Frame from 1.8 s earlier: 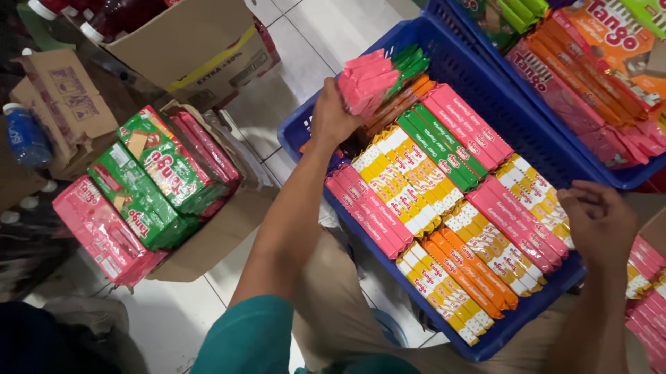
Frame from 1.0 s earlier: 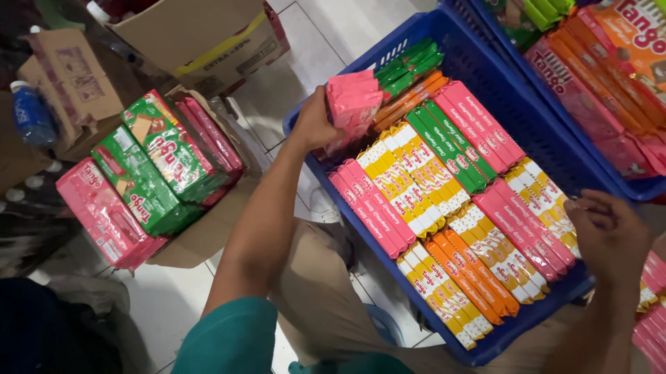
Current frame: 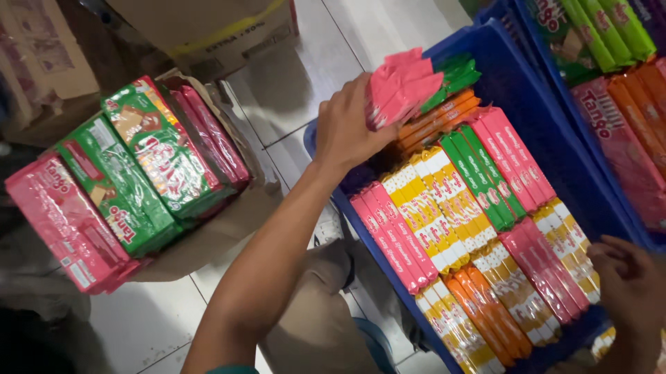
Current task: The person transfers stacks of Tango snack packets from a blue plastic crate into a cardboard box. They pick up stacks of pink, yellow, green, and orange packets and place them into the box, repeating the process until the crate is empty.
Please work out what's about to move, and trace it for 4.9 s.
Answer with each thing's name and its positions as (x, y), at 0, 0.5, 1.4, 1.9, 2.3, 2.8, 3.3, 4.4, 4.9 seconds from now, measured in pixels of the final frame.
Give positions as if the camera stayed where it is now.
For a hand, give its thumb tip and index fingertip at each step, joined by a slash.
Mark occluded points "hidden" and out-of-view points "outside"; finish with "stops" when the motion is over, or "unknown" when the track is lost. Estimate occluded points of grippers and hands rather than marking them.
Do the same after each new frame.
stack of pink wafer packets: (403, 88) (456, 95) (467, 94) (471, 91) (467, 54) (451, 63) (419, 73) (364, 147) (357, 147)
left hand: (396, 125)/(375, 79) (487, 111)/(470, 61) (476, 125)/(496, 76) (478, 122)/(498, 90) (470, 83)/(489, 42) (473, 101)/(478, 49) (416, 111)/(408, 64) (372, 189)/(357, 148) (363, 186)/(387, 116)
right hand: (593, 248)/(601, 238) (589, 249)/(599, 239) (583, 252)/(593, 240) (573, 255)/(585, 231) (582, 253)/(594, 239) (572, 253)/(585, 235) (575, 249)/(587, 234) (567, 247)/(575, 233) (571, 248)/(579, 235)

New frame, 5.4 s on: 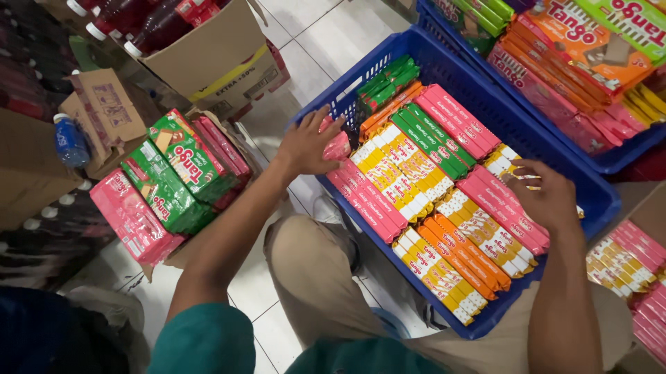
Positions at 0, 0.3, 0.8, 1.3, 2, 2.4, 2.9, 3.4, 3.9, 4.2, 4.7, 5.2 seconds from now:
stack of yellow-and-white wafer packets: (606, 276) (606, 276) (606, 276) (606, 276) (606, 276) (617, 265) (623, 263) outside (357, 29) (307, 59) (310, 95) (310, 111)
left hand: (344, 165)/(343, 117) (351, 167)/(352, 122) (517, 237)/(539, 231) (581, 285)/(575, 272) (591, 286)/(585, 270) (592, 285)/(582, 275) (588, 287)/(575, 271) (636, 268)/outside (349, 79)/(328, 28) (314, 92)/(283, 65) (315, 123)/(293, 103) (317, 133)/(297, 120)
right hand: (506, 177)/(512, 166) (511, 176)/(517, 164) (644, 259)/(657, 241) (619, 317)/(621, 312) (618, 310)/(620, 313) (641, 297)/(645, 284) (611, 279)/(641, 243) (647, 269)/outside (517, 175)/(554, 116) (496, 187)/(516, 145) (491, 201)/(504, 167) (502, 212)/(517, 180)

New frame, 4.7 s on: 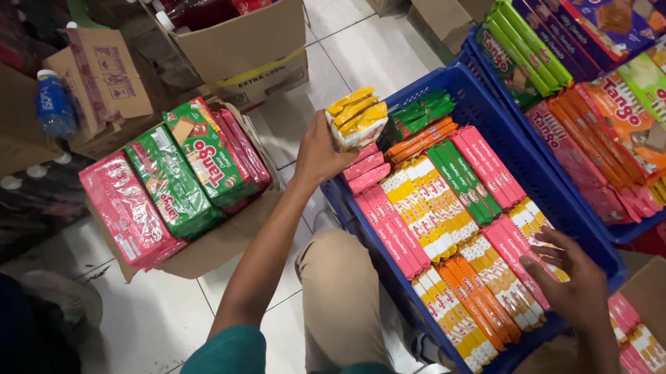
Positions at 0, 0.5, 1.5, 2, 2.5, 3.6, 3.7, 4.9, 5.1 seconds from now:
stack of yellow-and-white wafer packets: (357, 118) (349, 132) (350, 123) (330, 134) stops
stack of yellow-and-white wafer packets: (609, 317) (609, 317) (609, 317) (609, 317) (609, 317) (610, 314) outside (445, 94) (413, 101)
left hand: (357, 149)/(335, 123) (355, 158)/(331, 139) (378, 156)/(367, 139) (482, 233)/(507, 228) (575, 348)/(573, 330) (586, 352)/(584, 336) (595, 353)/(590, 332) (436, 118)/(438, 66) (412, 120)/(402, 88)
right hand: (525, 262)/(541, 232) (530, 274)/(547, 244) (539, 283)/(550, 260) (612, 354)/(619, 337) (569, 356)/(563, 353) (607, 342)/(629, 314) (659, 358)/outside (579, 259)/(612, 234) (598, 266)/(621, 250)

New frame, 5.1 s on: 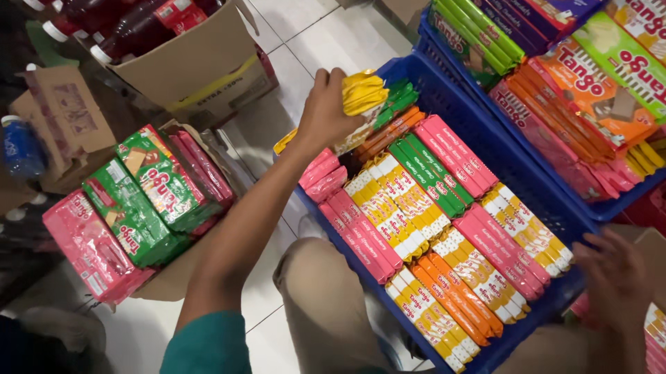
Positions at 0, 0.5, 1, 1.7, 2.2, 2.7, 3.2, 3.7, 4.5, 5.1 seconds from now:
stack of yellow-and-white wafer packets: (360, 101) (355, 112) (350, 116) (357, 115) (348, 114) stops
stack of pink wafer packets: (627, 279) (627, 279) (627, 279) (627, 279) (627, 279) (627, 279) (612, 280) outside (489, 195) (383, 132)
left hand: (363, 120)/(346, 88) (347, 127)/(342, 103) (343, 128)/(339, 96) (366, 134)/(353, 83) (536, 303)/(558, 300) (561, 317)/(576, 294) (560, 321)/(578, 295) (571, 314)/(586, 292) (469, 207)/(472, 128) (363, 142)/(379, 90)
right hand: (580, 250)/(604, 230) (574, 250)/(586, 238) (572, 251)/(583, 241) (556, 251)/(566, 238) (628, 332)/(628, 323) (566, 296)/(588, 278) (561, 278)/(581, 254) outside (548, 262)/(605, 217) (593, 283)/(606, 267)

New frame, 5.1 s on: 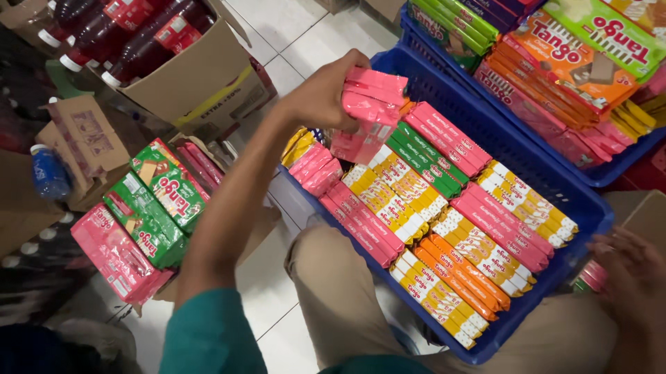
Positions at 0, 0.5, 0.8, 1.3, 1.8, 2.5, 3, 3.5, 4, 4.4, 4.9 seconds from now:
stack of pink wafer packets: (369, 112) (376, 97) (363, 107) (349, 117) (353, 131) (358, 133) (354, 136) (348, 137) stops
left hand: (355, 127)/(364, 77) (383, 118)/(362, 67) (370, 124)/(346, 83) (346, 127)/(336, 73) (348, 147)/(355, 116) (361, 146)/(361, 118) (365, 148)/(359, 109) (369, 72)/(361, 84) (354, 98)/(342, 111) (353, 115)/(347, 93) (436, 125)/(429, 129)
right hand: (600, 245)/(612, 229) (596, 245)/(607, 232) (593, 245)/(605, 232) (590, 244)/(598, 232) (582, 244)/(592, 230) (576, 245)/(586, 230) (560, 241)/(572, 226) (507, 238)/(509, 222) (508, 234)/(510, 222) (509, 236)/(512, 222) (626, 278)/(637, 268)

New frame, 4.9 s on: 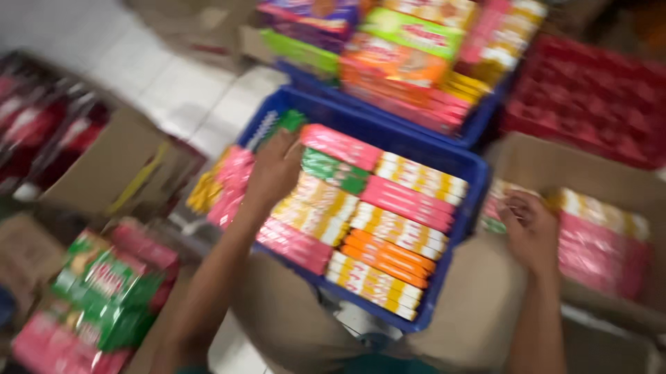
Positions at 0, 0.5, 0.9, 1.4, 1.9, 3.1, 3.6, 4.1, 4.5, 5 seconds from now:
stack of yellow-and-white wafer packets: (604, 215) (604, 215) (604, 215) (596, 217) (608, 211) (274, 69) (275, 96) (273, 97) (274, 100) (280, 101)
left hand: (299, 143)/(300, 148) (503, 243)/(491, 232) (506, 249)/(491, 232) (517, 242)/(501, 224) (511, 240)/(498, 229) (283, 91)/(253, 61) (280, 118)/(251, 80) (276, 121)/(261, 73) (274, 125)/(273, 83) (285, 104)/(281, 74)
right hand: (501, 206)/(507, 195) (545, 256)/(552, 256) (557, 210)/(559, 197) (554, 191)/(556, 189) outside (450, 157)/(455, 149) (442, 162)/(448, 155) (438, 164)/(443, 155) (434, 170)/(438, 160) (430, 169)/(433, 161)

